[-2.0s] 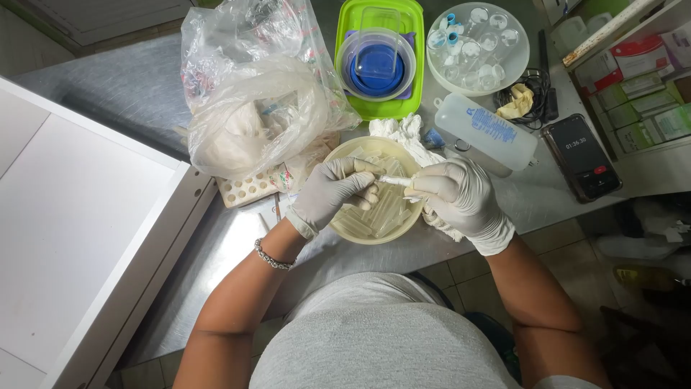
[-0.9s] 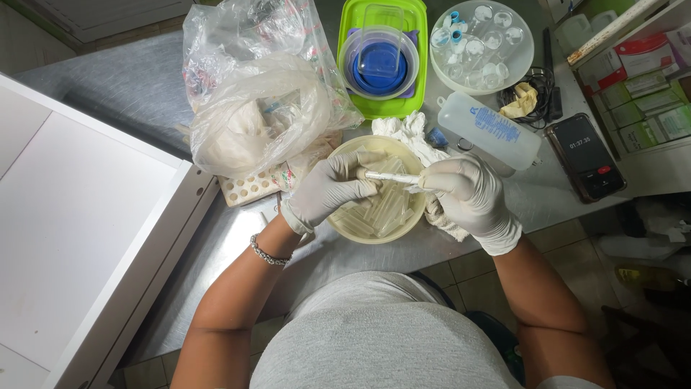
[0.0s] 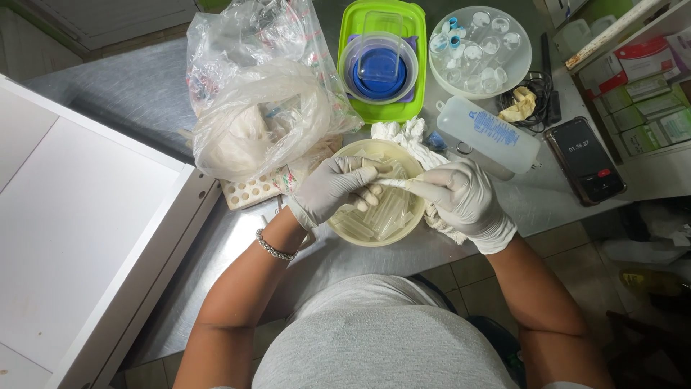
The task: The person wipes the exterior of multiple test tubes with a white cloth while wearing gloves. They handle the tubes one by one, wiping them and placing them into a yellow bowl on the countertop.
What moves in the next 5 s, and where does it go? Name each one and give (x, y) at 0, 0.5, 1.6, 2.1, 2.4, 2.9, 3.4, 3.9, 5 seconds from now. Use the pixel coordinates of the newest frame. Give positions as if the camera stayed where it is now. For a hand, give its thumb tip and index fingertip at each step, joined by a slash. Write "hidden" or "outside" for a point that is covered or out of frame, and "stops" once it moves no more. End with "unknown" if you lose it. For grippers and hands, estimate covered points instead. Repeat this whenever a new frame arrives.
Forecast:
crumpled white tissue: (419, 184) (424, 191) (421, 178) (426, 188) (427, 188) (446, 165) (455, 147) (439, 146) (427, 139)
clear test tube: (387, 182) (388, 174) (389, 179) (400, 175) (396, 177) (384, 163) (363, 164) hidden hidden
left hand: (380, 172)/(388, 170) (389, 184)/(372, 127) (384, 175)/(394, 169) (382, 185)/(392, 174) (376, 193)/(386, 183) (355, 174)/(372, 166) (358, 175)/(359, 162) (349, 166)/(339, 144) (334, 135)/(331, 136)
right hand: (412, 183)/(413, 180) (418, 174)/(416, 163) (423, 177)/(419, 172) (424, 173)/(422, 162) (424, 171)/(422, 160) (451, 148)/(449, 140) (478, 120)/(481, 107) (460, 129)/(462, 119) (463, 202)/(474, 187)

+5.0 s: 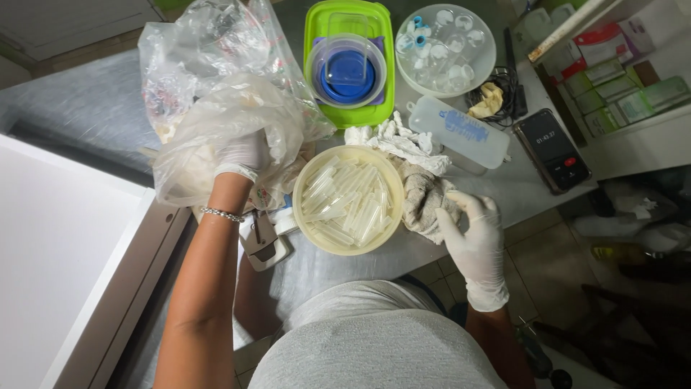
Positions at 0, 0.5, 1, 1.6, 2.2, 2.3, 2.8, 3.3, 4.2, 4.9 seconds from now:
beige cloth rag: (428, 201) (433, 202) (415, 225) (436, 216) (422, 219) (422, 219) (428, 222) (433, 221) (417, 232) (425, 222)
clear test tube: hidden hidden hidden (367, 220) (419, 216) (419, 215) (431, 208) (424, 210) (411, 202) (416, 207)
left hand: (306, 147)/(303, 148) (300, 131)/(295, 129) (237, 165)/(230, 163) (366, 219)/(371, 214) (421, 229)/(422, 224) (422, 232)/(423, 228) (427, 224)/(419, 215) (420, 226)/(417, 213) (395, 209)/(382, 212) (403, 216)/(398, 212)
right hand: (439, 210)/(449, 195) (416, 225)/(423, 210) (446, 222)/(447, 208) (475, 228)/(476, 222) (423, 214)/(426, 202) (436, 205)/(437, 195) (436, 200)/(442, 181) (453, 200)/(452, 184) (429, 196)/(421, 193) (415, 204)/(430, 186)

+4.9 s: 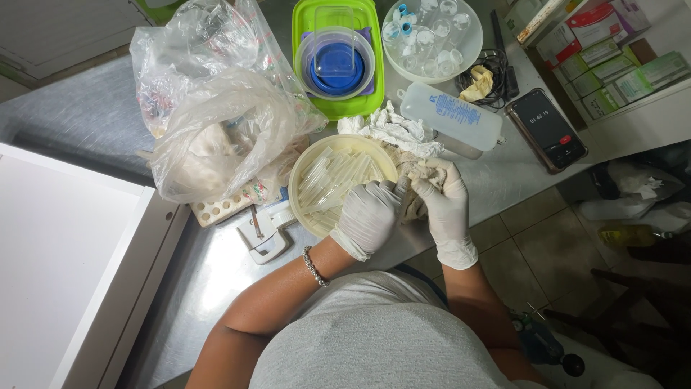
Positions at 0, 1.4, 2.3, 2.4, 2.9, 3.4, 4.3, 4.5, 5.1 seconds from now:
crumpled white tissue: (394, 130) (394, 130) (377, 125) (364, 123) (378, 112) (396, 126) (409, 139) (406, 138) (392, 151)
beige cloth rag: (418, 188) (415, 187) (394, 198) stops
clear test tube: (410, 180) (417, 176) (350, 155) (336, 149) (336, 123) (376, 136) (400, 172) (399, 172) (380, 175)
left hand: (399, 190)/(393, 187) (409, 189)/(413, 173) (341, 168)/(347, 159) (327, 163)/(336, 160) (330, 129)/(347, 138) (379, 136)/(386, 142) (403, 174)/(399, 194) (406, 177)/(393, 191) (386, 171)/(376, 192)
right hand: (411, 180)/(425, 162) (434, 165)/(443, 163) (383, 131)/(374, 110) (371, 133)/(357, 115) (399, 110)/(397, 107) (395, 122)/(414, 121) (431, 110)/(422, 116) (429, 112)/(425, 106) (403, 140)/(405, 113)

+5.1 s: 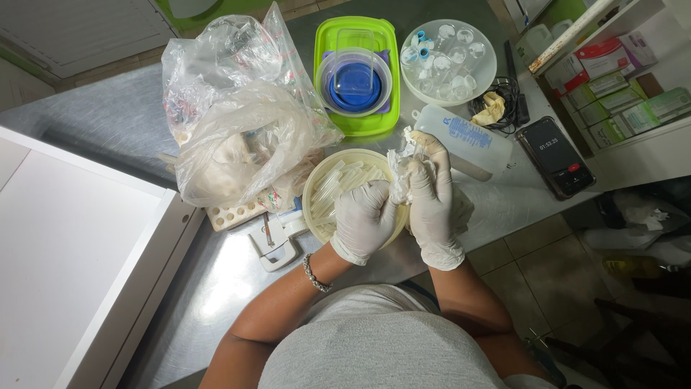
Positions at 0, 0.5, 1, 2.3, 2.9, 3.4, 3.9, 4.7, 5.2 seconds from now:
crumpled white tissue: (407, 168) (412, 164) (401, 164) (376, 124) (382, 127) stops
beige cloth rag: (459, 211) (459, 211) (459, 211) (459, 211) (459, 211) (459, 211) (441, 204) (441, 209) (427, 220)
clear test tube: hidden hidden hidden hidden hidden hidden (366, 196) (403, 194) (395, 203)
left hand: (402, 186)/(390, 205) (392, 184)/(373, 139) (393, 202)/(376, 205) (253, 137)/(255, 131) (260, 109)/(260, 104) (250, 148)/(251, 143) (355, 203)/(366, 196) (408, 197)/(414, 194) (405, 215)/(399, 197)
right hand: (420, 158)/(423, 132) (428, 161)/(418, 143) (408, 154)/(395, 132) (396, 166)/(400, 142) (430, 194)/(433, 175) (474, 212)/(479, 193) (469, 194)/(471, 194) (455, 201)/(457, 193) (503, 135)/(506, 129)

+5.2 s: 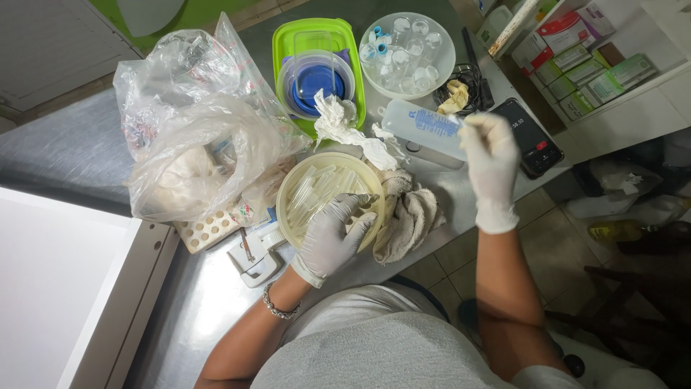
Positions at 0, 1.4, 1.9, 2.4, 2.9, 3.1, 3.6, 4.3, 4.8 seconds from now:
beige cloth rag: (408, 219) (408, 219) (408, 219) (412, 217) (421, 215) (403, 207) (425, 213) (408, 204) (410, 203)
clear test tube: hidden hidden hidden (352, 199) (393, 213) (400, 218) (402, 199) stops
left hand: (377, 218)/(370, 200) (221, 121)/(210, 115) (237, 199)/(228, 200) (355, 210)/(357, 198) (397, 223)/(394, 217) (408, 229)/(401, 228) (393, 215)/(389, 206) (407, 213)/(403, 202) (408, 214)/(402, 205)
right hand: (464, 127)/(466, 121) (448, 97)/(448, 83) (414, 190)/(415, 172) (451, 196)/(450, 190) (450, 202)/(448, 198) (407, 212)/(404, 204) (459, 177)/(443, 182) (420, 188)/(421, 187) (420, 186)/(426, 171)

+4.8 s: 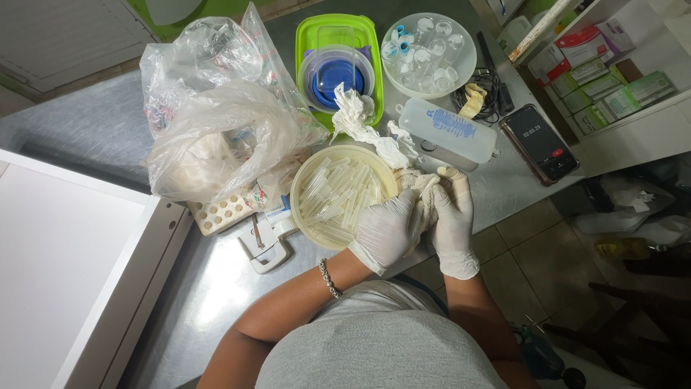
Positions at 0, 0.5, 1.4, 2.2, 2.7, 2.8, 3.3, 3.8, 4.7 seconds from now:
crumpled white tissue: (366, 129) (366, 129) (366, 129) (362, 125) (379, 121) (367, 125) (379, 126) (401, 137) (399, 184)
beige cloth rag: (424, 199) (426, 210) (405, 223) stops
clear test tube: (419, 192) (413, 202) (402, 193) (339, 179) (339, 161) (337, 161) (333, 138) (377, 172) (388, 197)
left hand: (420, 210)/(415, 201) (413, 217)/(411, 208) (388, 201)/(387, 194) (347, 187)/(351, 183) (342, 172)/(347, 172) (341, 174)/(345, 172) (336, 157)/(348, 164) (377, 180)/(368, 190) (398, 209)/(387, 217)
right hand: (434, 183)/(441, 169) (450, 183)/(453, 174) (414, 205)/(412, 192) (399, 149)/(391, 144) (403, 111)/(403, 83) (370, 137)/(367, 100) (404, 129)/(404, 109) (390, 141)/(388, 148) (392, 164)/(391, 177)

